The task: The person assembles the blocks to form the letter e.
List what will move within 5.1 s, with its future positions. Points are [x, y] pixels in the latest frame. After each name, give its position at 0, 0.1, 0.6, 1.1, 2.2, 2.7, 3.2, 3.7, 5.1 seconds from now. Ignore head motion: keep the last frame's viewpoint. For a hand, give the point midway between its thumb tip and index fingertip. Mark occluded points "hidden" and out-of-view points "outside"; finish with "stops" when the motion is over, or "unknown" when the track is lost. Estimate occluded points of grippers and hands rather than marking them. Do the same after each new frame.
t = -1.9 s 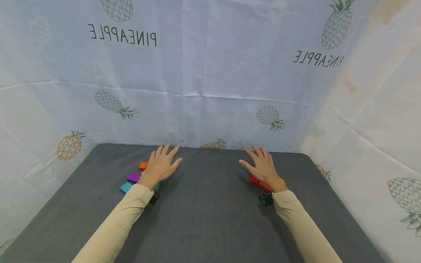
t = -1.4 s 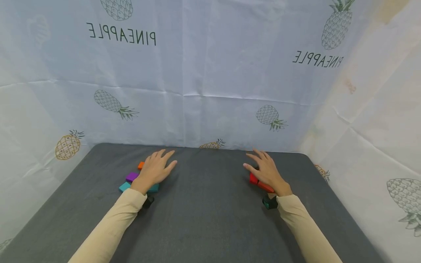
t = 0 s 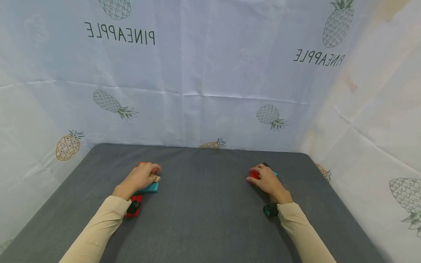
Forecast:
pale wooden block: [157, 179] [157, 179] [156, 178] [157, 178] [166, 175] [179, 176] [188, 178] [196, 178] [203, 181]
red block: [255, 175] [255, 175] [254, 176] [252, 176] [246, 175] [241, 176] [237, 178] [231, 178] [223, 181]
left hand: [159, 176] [158, 177] [154, 179] [155, 178] [166, 177] [179, 178] [188, 180] [196, 180] [203, 183]
right hand: [250, 175] [250, 176] [249, 177] [248, 178] [244, 177] [238, 177] [234, 179] [228, 180] [220, 183]

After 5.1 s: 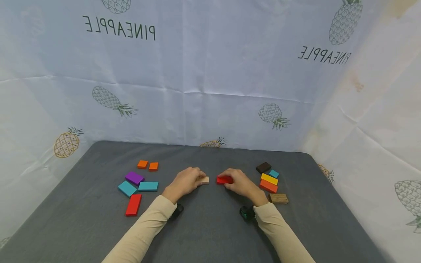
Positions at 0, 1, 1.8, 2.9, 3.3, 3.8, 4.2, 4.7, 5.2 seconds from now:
left hand: [204, 182] [209, 183] [211, 185] [215, 190] stops
right hand: [221, 183] [218, 184] [219, 185] [231, 184] [239, 187] [250, 190] [259, 193] [268, 199] [276, 203]

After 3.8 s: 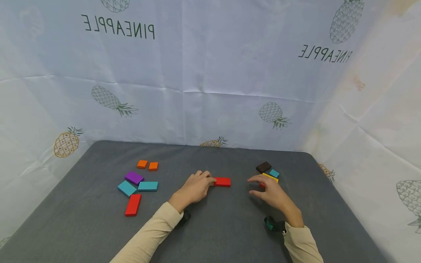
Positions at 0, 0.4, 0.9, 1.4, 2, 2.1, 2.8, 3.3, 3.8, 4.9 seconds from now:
brown wood-grain block: [279, 198] [279, 198] [279, 198] [277, 197] [275, 198] [275, 199] [262, 192] [256, 189] [250, 189] [241, 179]
right hand: [250, 190] [259, 193] [268, 199] [276, 202] [275, 203] [275, 203] [262, 195] [255, 192] [249, 193] [239, 181]

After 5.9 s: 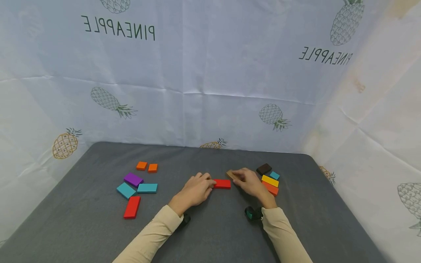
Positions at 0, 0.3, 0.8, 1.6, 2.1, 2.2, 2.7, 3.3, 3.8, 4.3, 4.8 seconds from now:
right hand: [233, 179] [233, 179] [230, 178] [229, 178] [229, 178] [230, 178] [239, 178] [250, 181] [261, 184] [266, 190] [265, 192]

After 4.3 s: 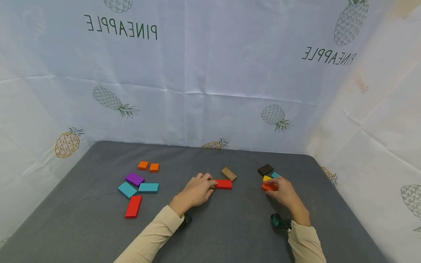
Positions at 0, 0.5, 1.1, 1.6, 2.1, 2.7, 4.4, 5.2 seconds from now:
long orange block: [269, 188] [266, 189] [262, 190] [260, 190] [257, 183] [243, 171] [221, 161] [215, 165]
right hand: [268, 191] [267, 192] [262, 195] [260, 194] [257, 187] [242, 174] [218, 163] [213, 165]

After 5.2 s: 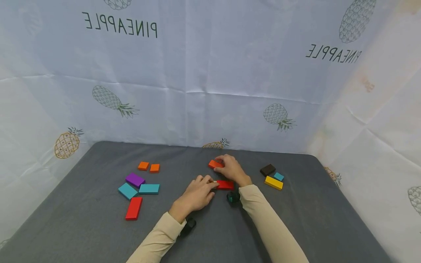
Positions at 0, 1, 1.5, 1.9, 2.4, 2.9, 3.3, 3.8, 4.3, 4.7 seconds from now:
right hand: [214, 165] [219, 169] [220, 169] [221, 169] [227, 169] [233, 170] [240, 173] [250, 174] [259, 176] [266, 180]

